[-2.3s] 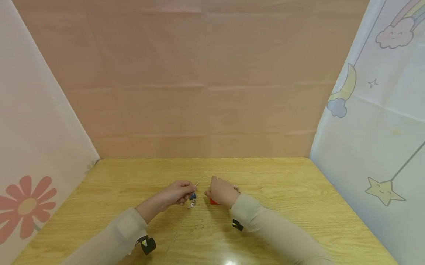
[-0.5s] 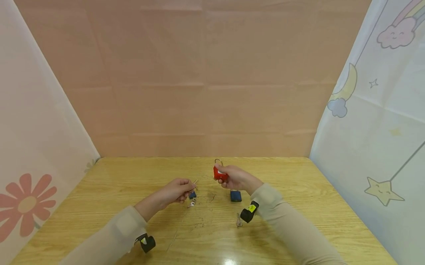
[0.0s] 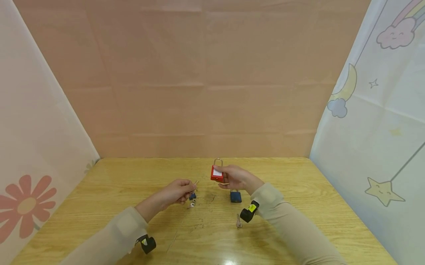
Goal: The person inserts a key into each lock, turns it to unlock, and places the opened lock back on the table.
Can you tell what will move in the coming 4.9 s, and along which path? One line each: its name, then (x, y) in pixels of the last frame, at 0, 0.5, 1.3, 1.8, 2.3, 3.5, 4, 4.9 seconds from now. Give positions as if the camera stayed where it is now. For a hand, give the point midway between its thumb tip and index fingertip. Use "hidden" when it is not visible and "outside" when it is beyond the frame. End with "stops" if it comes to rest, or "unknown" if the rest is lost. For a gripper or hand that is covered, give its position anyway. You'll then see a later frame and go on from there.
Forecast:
long silver key: (196, 184) (199, 184) (213, 182) (211, 182) (210, 181) (208, 179) (210, 182) (212, 186)
left hand: (196, 192) (199, 194) (216, 192) (214, 189) (213, 185) (214, 185) (212, 191) (214, 199)

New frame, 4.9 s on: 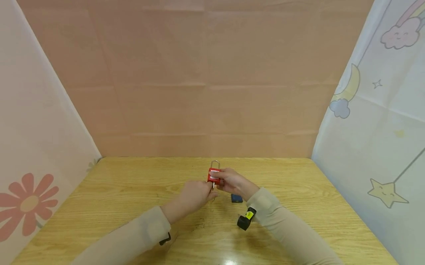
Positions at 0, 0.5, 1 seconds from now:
red padlock: (214, 176) (213, 180) (208, 186)
long silver key: (213, 185) (214, 190) (209, 197)
left hand: (215, 199) (208, 168) (212, 166)
right hand: (213, 175) (212, 179) (207, 188)

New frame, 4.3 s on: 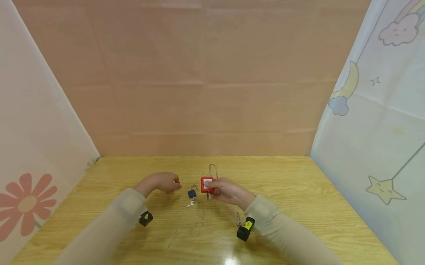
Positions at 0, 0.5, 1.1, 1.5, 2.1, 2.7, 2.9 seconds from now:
right hand: (207, 186) (211, 184) (210, 193) (212, 194) (213, 195) (220, 191) (230, 180)

